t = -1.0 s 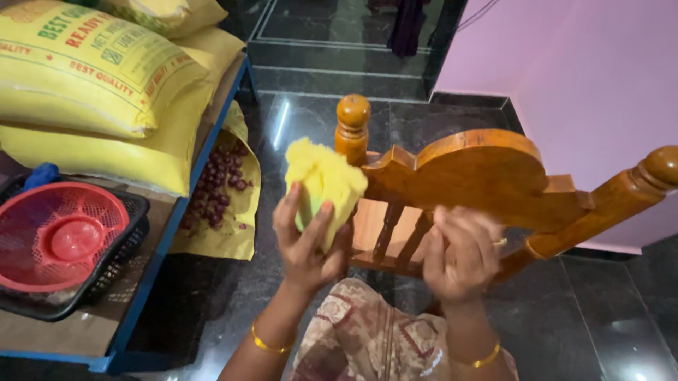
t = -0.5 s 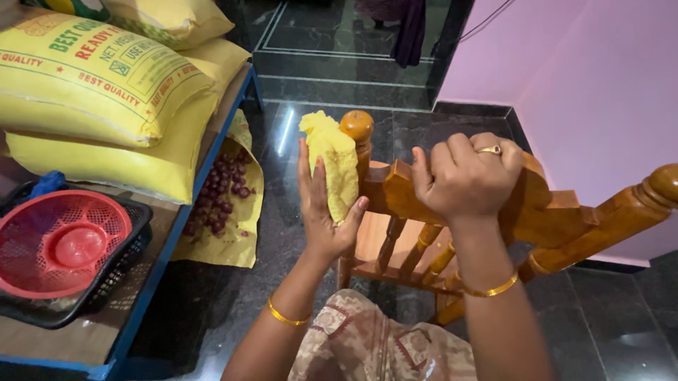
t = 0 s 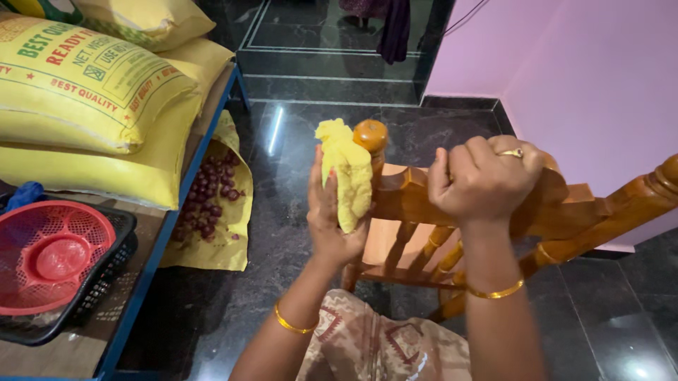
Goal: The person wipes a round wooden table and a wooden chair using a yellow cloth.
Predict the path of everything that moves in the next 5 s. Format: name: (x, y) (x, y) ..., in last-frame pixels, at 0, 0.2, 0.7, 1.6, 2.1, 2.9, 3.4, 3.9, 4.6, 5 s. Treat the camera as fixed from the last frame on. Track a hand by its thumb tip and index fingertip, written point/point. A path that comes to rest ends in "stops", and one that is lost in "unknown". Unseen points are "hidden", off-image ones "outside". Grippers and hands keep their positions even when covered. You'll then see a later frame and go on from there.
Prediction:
yellow cloth: (346, 173) (374, 180) (442, 213) (462, 253) (520, 234) (436, 258) (548, 312) (441, 227) (457, 242) (455, 245)
wooden chair: (440, 228) (461, 232) (501, 246) (503, 258) (505, 291) (506, 270) (510, 240) (507, 259) stops
left hand: (371, 202)/(331, 167) (392, 214)/(364, 179) (439, 257)/(437, 213) (461, 300)/(460, 234) (473, 286)/(504, 235) (410, 302)/(432, 258) (522, 372)/(539, 320) (431, 250)/(428, 216) (453, 278)/(447, 238) (452, 276)/(445, 237)
right hand: (446, 146)/(460, 169) (478, 152)/(490, 169) (531, 168)/(546, 184) (533, 224)/(525, 209) (545, 253)/(547, 211) (559, 230)/(550, 219) (540, 231)/(536, 231) (547, 239)/(534, 224) (550, 235)/(533, 224) (546, 259)/(529, 223)

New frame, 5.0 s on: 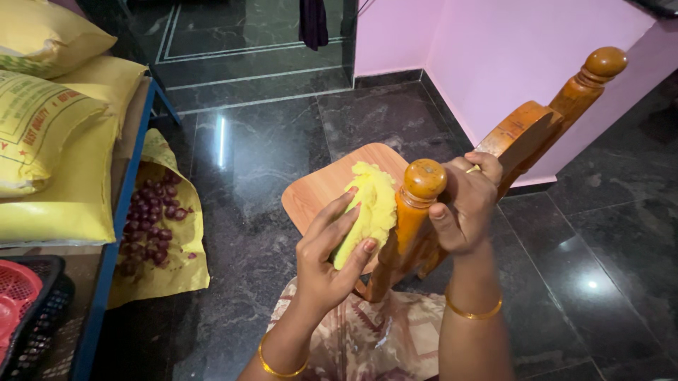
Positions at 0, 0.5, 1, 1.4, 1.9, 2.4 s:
yellow cloth: (369, 212) (372, 215) (369, 214) (367, 215) (263, 247) (242, 313)
wooden chair: (415, 217) (416, 211) (416, 210) (421, 208) (443, 196) (451, 156)
left hand: (372, 241)/(359, 207) (374, 244)/(361, 212) (371, 245)/(358, 214) (366, 245)/(355, 210) (251, 237)/(263, 232) (198, 219)/(207, 221)

